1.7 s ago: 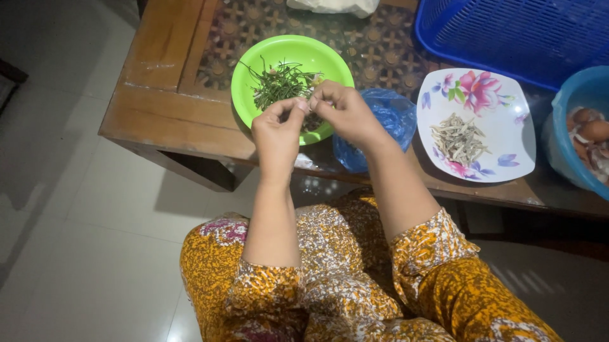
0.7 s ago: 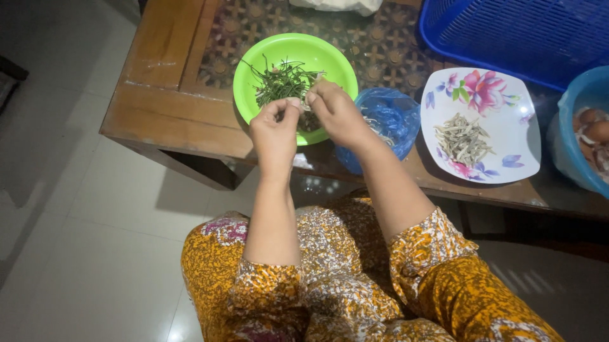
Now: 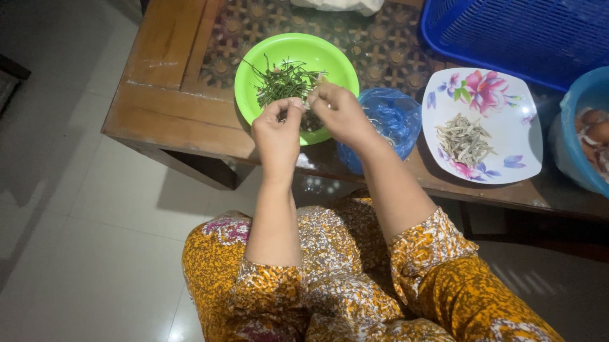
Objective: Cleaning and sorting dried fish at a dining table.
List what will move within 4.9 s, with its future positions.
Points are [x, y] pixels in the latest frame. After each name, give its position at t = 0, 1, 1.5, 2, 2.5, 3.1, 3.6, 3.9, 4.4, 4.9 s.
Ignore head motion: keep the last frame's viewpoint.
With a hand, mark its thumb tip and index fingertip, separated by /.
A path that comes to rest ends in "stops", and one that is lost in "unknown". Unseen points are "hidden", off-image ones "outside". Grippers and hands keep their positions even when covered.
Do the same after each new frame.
small dried fish: [306, 104] [476, 130] hidden hidden hidden hidden hidden hidden hidden hidden
small dried fish: hidden hidden hidden [364, 109] [323, 108] [300, 106] [308, 104] [298, 107] [325, 95] [474, 126]
left hand: [297, 101]/[298, 102] [458, 143]/[455, 126] [348, 112]/[349, 99] [349, 112]/[349, 102] [316, 105]/[315, 103] [292, 102]/[291, 101] [287, 98]/[287, 99] [287, 98]/[287, 99] [302, 94]/[302, 95] [449, 141]/[441, 127]
right hand: [310, 102]/[312, 105] [485, 132]/[489, 121] [365, 139]/[372, 127] [373, 110]/[372, 110] [328, 107]/[324, 107] [303, 111]/[302, 117] [309, 100]/[309, 94] [303, 105]/[305, 109] [330, 100]/[335, 86] [481, 128]/[482, 126]

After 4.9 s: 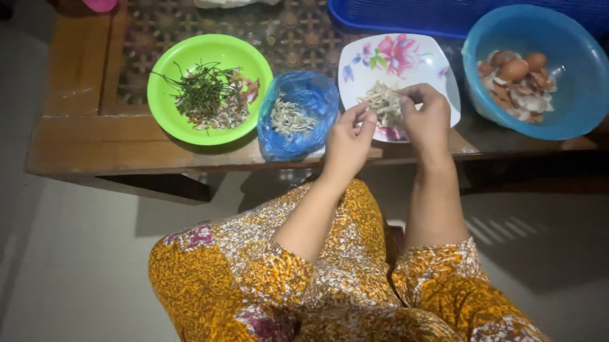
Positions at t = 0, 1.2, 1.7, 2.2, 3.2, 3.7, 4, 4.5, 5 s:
small dried fish: hidden [258, 106] [221, 109] [223, 114] [239, 106] [362, 97] [381, 94] hidden hidden
left hand: [373, 116]/[365, 103] [256, 108]/[258, 104] [221, 115]/[220, 112] [215, 113]/[219, 108] [231, 108]/[234, 108] [337, 103]/[340, 96] [360, 116]/[358, 104] [285, 137]/[282, 126] [280, 138]/[273, 122]
right hand: [401, 97]/[402, 94] [262, 109]/[266, 114] [226, 111]/[213, 98] [226, 122]/[234, 113] [247, 106]/[244, 111] [363, 99]/[366, 99] [383, 96]/[387, 87] [308, 144]/[309, 119] [319, 138]/[311, 116]

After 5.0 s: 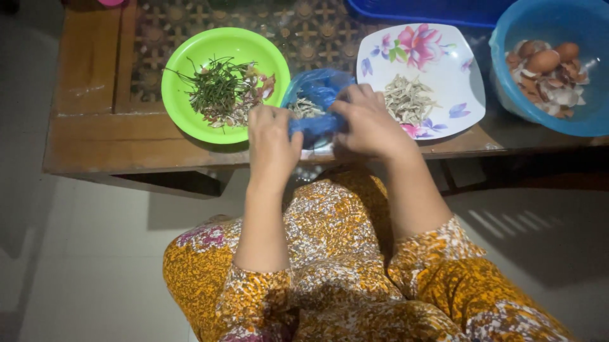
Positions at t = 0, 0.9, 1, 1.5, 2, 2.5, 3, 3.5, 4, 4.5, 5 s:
blue plastic bag of dried fish: [317, 106] [333, 114] [334, 113] [327, 114] [318, 118] [309, 123] stops
small dried fish: hidden hidden hidden hidden [323, 118] [315, 109] [250, 103] [234, 109] [232, 107] [231, 110] [314, 91]
left hand: [298, 133]/[291, 117] [303, 96]/[294, 87] [303, 85]/[297, 77] [296, 109]/[280, 84] [308, 142]/[305, 116] [303, 119]/[300, 106] [246, 107]/[246, 105] [225, 110]/[226, 110] [221, 108]/[221, 110] [218, 111]/[217, 112] [284, 108]/[279, 100]
right hand: [337, 133]/[329, 110] [351, 134]/[341, 130] [350, 135]/[341, 128] [361, 113]/[348, 108] [337, 119]/[337, 113] [328, 115]/[331, 111] [265, 101]/[265, 102] [239, 107]/[241, 109] [237, 96]/[238, 94] [234, 96]/[239, 95] [327, 94]/[328, 90]

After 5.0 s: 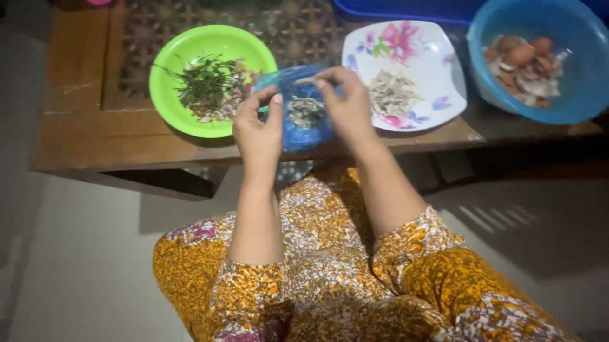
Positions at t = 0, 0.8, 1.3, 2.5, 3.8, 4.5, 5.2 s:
blue plastic bag of dried fish: [301, 108] [320, 114] [308, 103] stops
small dried fish: hidden hidden hidden [307, 106] [396, 83] hidden hidden
left hand: [277, 97]/[271, 90] [304, 120]/[304, 112] [308, 133]/[302, 129] [300, 100]/[297, 99] [386, 86]/[386, 73] [273, 91]/[277, 83] [283, 92]/[283, 93]
right hand: [318, 84]/[319, 80] [338, 116]/[330, 103] [329, 121]/[324, 116] [313, 105]/[314, 104] [407, 74]/[412, 75] [320, 107]/[320, 101] [299, 94]/[297, 89]

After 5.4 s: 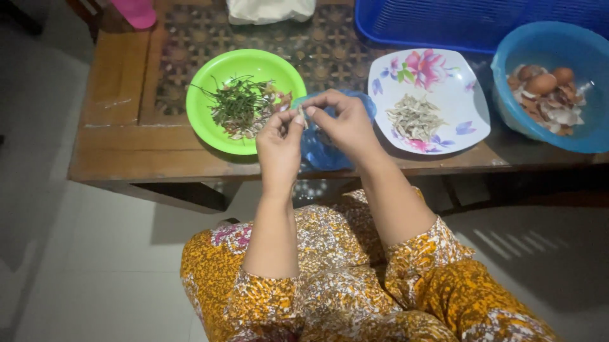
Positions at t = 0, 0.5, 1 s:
small dried fish: [303, 115] [271, 111] [263, 106]
left hand: [300, 117]/[301, 114] [260, 117]/[269, 110] [252, 111]/[252, 108]
right hand: [310, 109]/[306, 105] [277, 108]/[277, 104] [272, 107]/[268, 100]

